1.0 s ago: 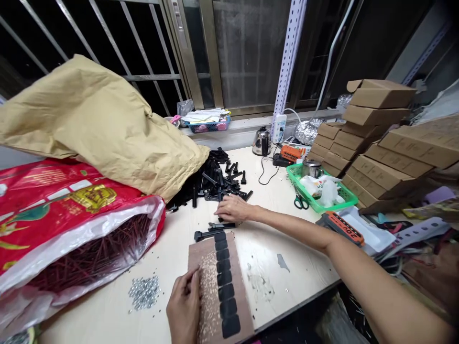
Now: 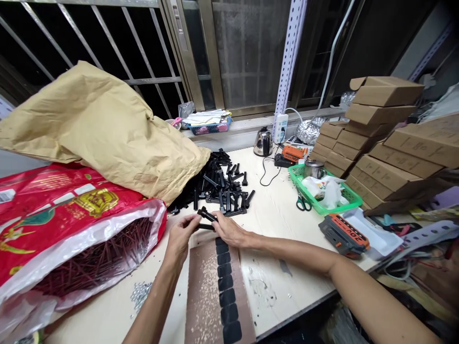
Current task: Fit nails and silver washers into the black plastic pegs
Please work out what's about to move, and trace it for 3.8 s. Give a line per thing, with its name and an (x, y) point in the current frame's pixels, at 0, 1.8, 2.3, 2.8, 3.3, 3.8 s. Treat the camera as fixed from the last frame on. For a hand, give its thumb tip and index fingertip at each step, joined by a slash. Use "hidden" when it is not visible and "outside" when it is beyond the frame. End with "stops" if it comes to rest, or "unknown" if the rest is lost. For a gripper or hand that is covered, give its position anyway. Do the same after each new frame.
bunch of black plastic pegs: (207, 219) (211, 213) (236, 206) (200, 212) (92, 337) outside
left hand: (203, 217)/(200, 217) (223, 214)/(221, 210) (231, 213)/(233, 211) (213, 215)/(213, 208) (132, 319)/(133, 301) (102, 340)/(101, 328)

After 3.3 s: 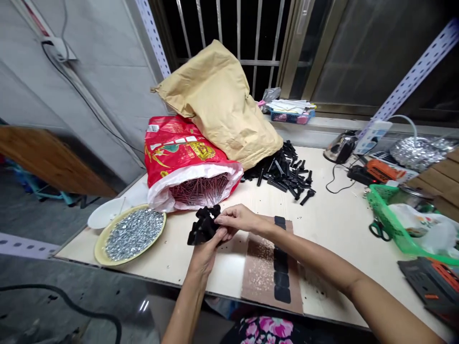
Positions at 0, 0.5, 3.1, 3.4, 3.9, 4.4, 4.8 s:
bunch of black plastic pegs: (205, 226) (185, 234) hidden (181, 228) (186, 224) (190, 222) (179, 223)
thin metal nail: hidden hidden hidden hidden (190, 197) (183, 204) hidden
left hand: (227, 229)/(222, 220) (204, 232)/(199, 226) unknown
right hand: (217, 219)/(218, 225) (210, 201)/(212, 200) (202, 206)/(205, 206) (206, 205)/(205, 206) (202, 195)/(200, 178) (194, 204)/(193, 199) (204, 198)/(210, 200)

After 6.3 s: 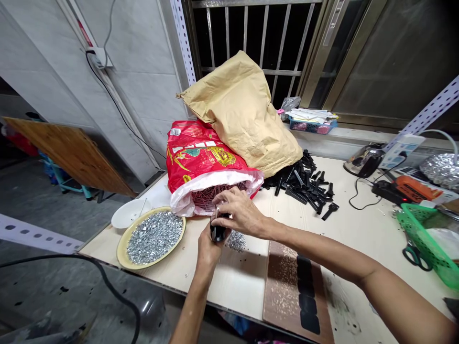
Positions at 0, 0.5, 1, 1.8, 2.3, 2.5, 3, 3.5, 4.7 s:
bunch of black plastic pegs: (219, 229) (211, 230) (222, 226) (205, 228) (195, 225) (197, 227) (221, 221) (262, 223) (270, 197)
thin metal nail: (216, 212) (202, 220) (215, 214) (205, 206) hidden hidden hidden hidden hidden
left hand: (232, 229)/(225, 226) (221, 230)/(216, 226) (217, 233)/(220, 224) (220, 228)/(215, 230) (211, 226)/(203, 218) (211, 227)/(201, 218) (237, 226)/(229, 223) (282, 229)/(271, 221) (286, 204)/(278, 199)
right hand: (212, 223)/(215, 219) (205, 216)/(203, 210) (207, 199)/(217, 204) (224, 195)/(223, 198) (212, 197)/(210, 200) (216, 199)/(212, 200) (237, 210)/(232, 210) (278, 212)/(268, 219) (285, 184)/(267, 191)

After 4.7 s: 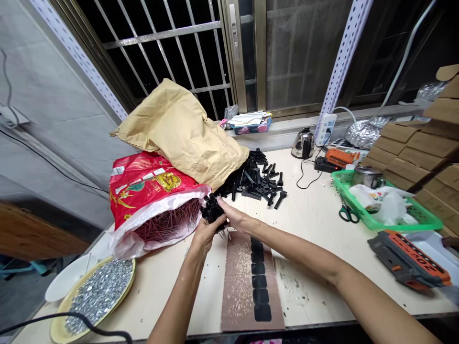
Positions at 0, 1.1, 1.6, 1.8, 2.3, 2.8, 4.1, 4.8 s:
bunch of black plastic pegs: (214, 211) (233, 211) stops
black plastic peg with nail: hidden (265, 250) (253, 244) (252, 245) (245, 259) (253, 256) (260, 258) (261, 258)
small silver washer: hidden hidden hidden hidden (204, 263) (222, 254) (229, 254) (231, 255)
left hand: (226, 214)/(223, 210) (260, 237)/(262, 214) (184, 275)/(186, 268) (185, 274)/(190, 270) (203, 263)/(203, 261) (222, 255)/(221, 253) (231, 254)/(228, 252) (232, 254)/(231, 252)
right hand: (219, 197)/(208, 208) (240, 226)/(238, 233) (247, 238)/(244, 235) (244, 246)/(241, 243) (231, 262)/(219, 259) (238, 258)/(228, 252) (241, 257)/(241, 256) (242, 257)/(244, 259)

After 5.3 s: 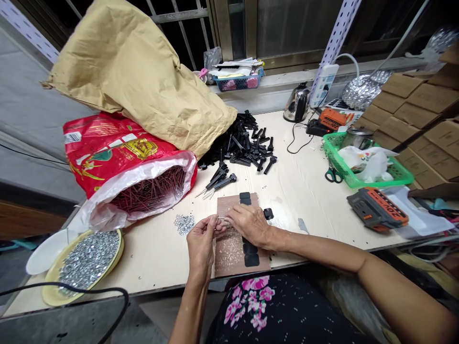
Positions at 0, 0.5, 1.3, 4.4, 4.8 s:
black plastic peg with nail: (250, 216) (249, 218) (250, 216) (273, 192) (273, 216)
left hand: (220, 217)/(217, 217) (220, 217)/(218, 217) (220, 216)/(219, 216) (223, 216)/(223, 210) (223, 216)/(223, 210)
right hand: (227, 219)/(229, 219) (227, 220)/(229, 218) (228, 218)/(231, 219) (256, 215)/(259, 221) (254, 225)/(258, 227)

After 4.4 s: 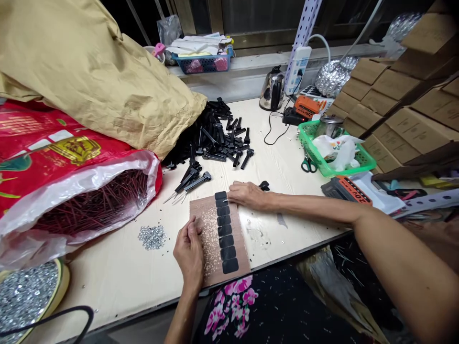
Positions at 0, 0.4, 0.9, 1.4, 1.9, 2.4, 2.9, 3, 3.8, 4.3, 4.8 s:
black plastic peg with nail: (251, 192) (252, 218) (282, 194) (287, 196) stops
black plastic peg with nail: hidden hidden hidden (187, 192) (199, 205) (184, 233) (195, 231) (197, 231) (216, 223) (217, 223) (229, 219)
small silver washer: hidden hidden hidden hidden hidden (138, 253) (159, 242) (161, 240) (178, 233) (180, 232) hidden
left hand: (195, 228)/(196, 219) (195, 228)/(197, 219) (194, 232)/(196, 222) (126, 268)/(133, 260) (139, 256)/(145, 250) (136, 252)/(140, 252) (156, 244)/(156, 242) (159, 243)/(159, 238) (176, 236)/(178, 228) (178, 235)/(180, 227) (191, 229)/(191, 219)
right hand: (233, 221)/(238, 226) (232, 232)/(237, 233) (229, 196)/(231, 196) (182, 198)/(182, 199) (190, 210)/(182, 210) (173, 239)/(157, 241) (181, 238)/(170, 238) (182, 238)/(173, 237) (188, 232)/(192, 228) (190, 231)/(194, 229) (206, 221)/(208, 220)

